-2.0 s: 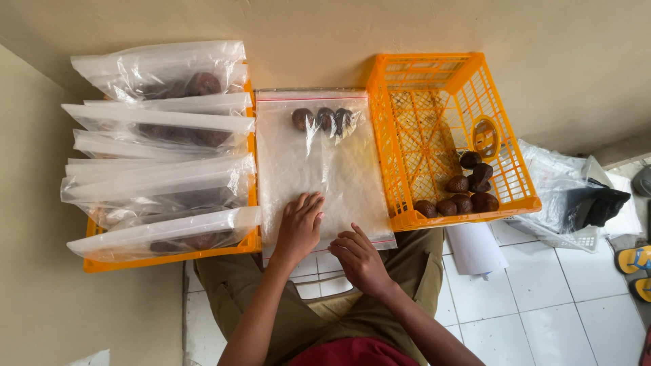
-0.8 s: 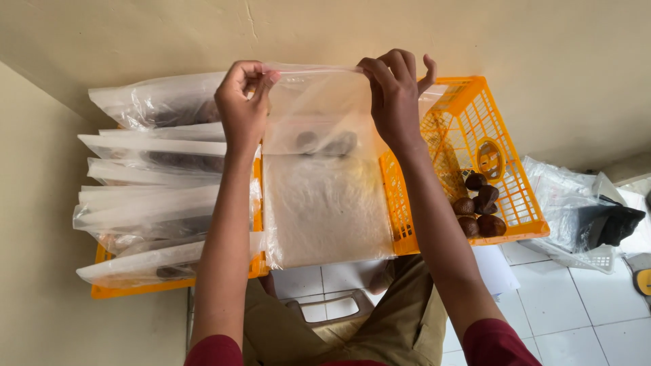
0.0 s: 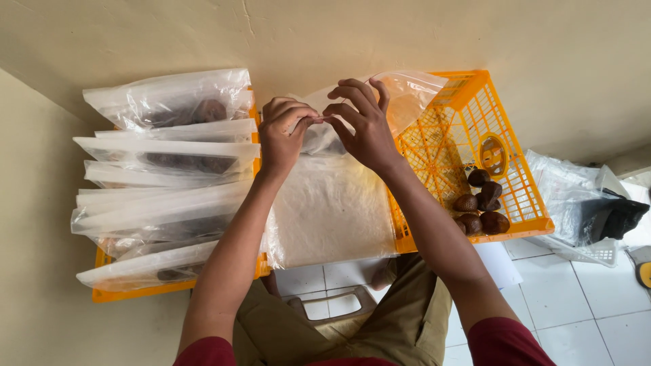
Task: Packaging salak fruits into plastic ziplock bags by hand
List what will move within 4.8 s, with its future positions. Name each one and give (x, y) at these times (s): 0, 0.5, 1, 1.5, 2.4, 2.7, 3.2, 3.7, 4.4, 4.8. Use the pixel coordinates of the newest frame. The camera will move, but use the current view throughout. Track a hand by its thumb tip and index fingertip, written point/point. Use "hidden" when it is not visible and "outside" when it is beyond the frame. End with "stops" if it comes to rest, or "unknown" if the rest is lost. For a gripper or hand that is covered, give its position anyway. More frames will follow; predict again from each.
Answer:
clear ziplock bag with three salak fruits: (344, 120) (341, 118) (337, 122) (334, 123) (330, 124) stops
left hand: (320, 114)/(317, 118) (318, 112)/(317, 115) (321, 115)/(319, 116) (304, 107)/(306, 108) (318, 111)/(315, 113) (313, 109)/(312, 113) (319, 111)/(318, 113) (313, 109)/(313, 111) (317, 110)/(317, 112) (309, 108)/(310, 109)
right hand: (323, 117)/(328, 115) (325, 114)/(328, 111) (327, 112)/(328, 114) (336, 104)/(340, 103) (327, 108)/(330, 111) (326, 109)/(330, 108) (328, 110)/(330, 109) (331, 105)/(334, 106) (330, 110)/(333, 109) (339, 106)/(344, 109)

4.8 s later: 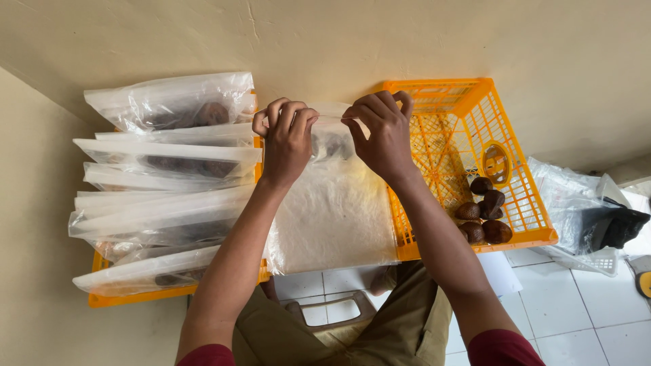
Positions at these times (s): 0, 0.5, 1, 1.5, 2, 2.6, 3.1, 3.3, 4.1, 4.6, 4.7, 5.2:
clear ziplock bag with three salak fruits: (330, 133) (331, 133) (329, 133) (328, 132) (326, 136) (324, 137) (324, 137) (324, 137) (310, 136) stops
left hand: (312, 115)/(314, 117) (319, 117)/(319, 120) (314, 116)/(316, 121) (316, 118)/(316, 116) (332, 122)/(329, 125) (332, 125)/(328, 127) (333, 125)/(329, 131) (334, 125)/(331, 127) (361, 128)/(358, 128) (365, 128)/(361, 132) (364, 127)/(360, 131) (362, 125)/(357, 128)
right hand: (343, 114)/(348, 117) (342, 117)/(346, 114) (343, 117)/(348, 118) (350, 114)/(355, 118) (345, 125)/(350, 118) (344, 128)/(346, 127) (345, 128)/(351, 123) (348, 127)/(352, 125) (368, 126)/(368, 128) stops

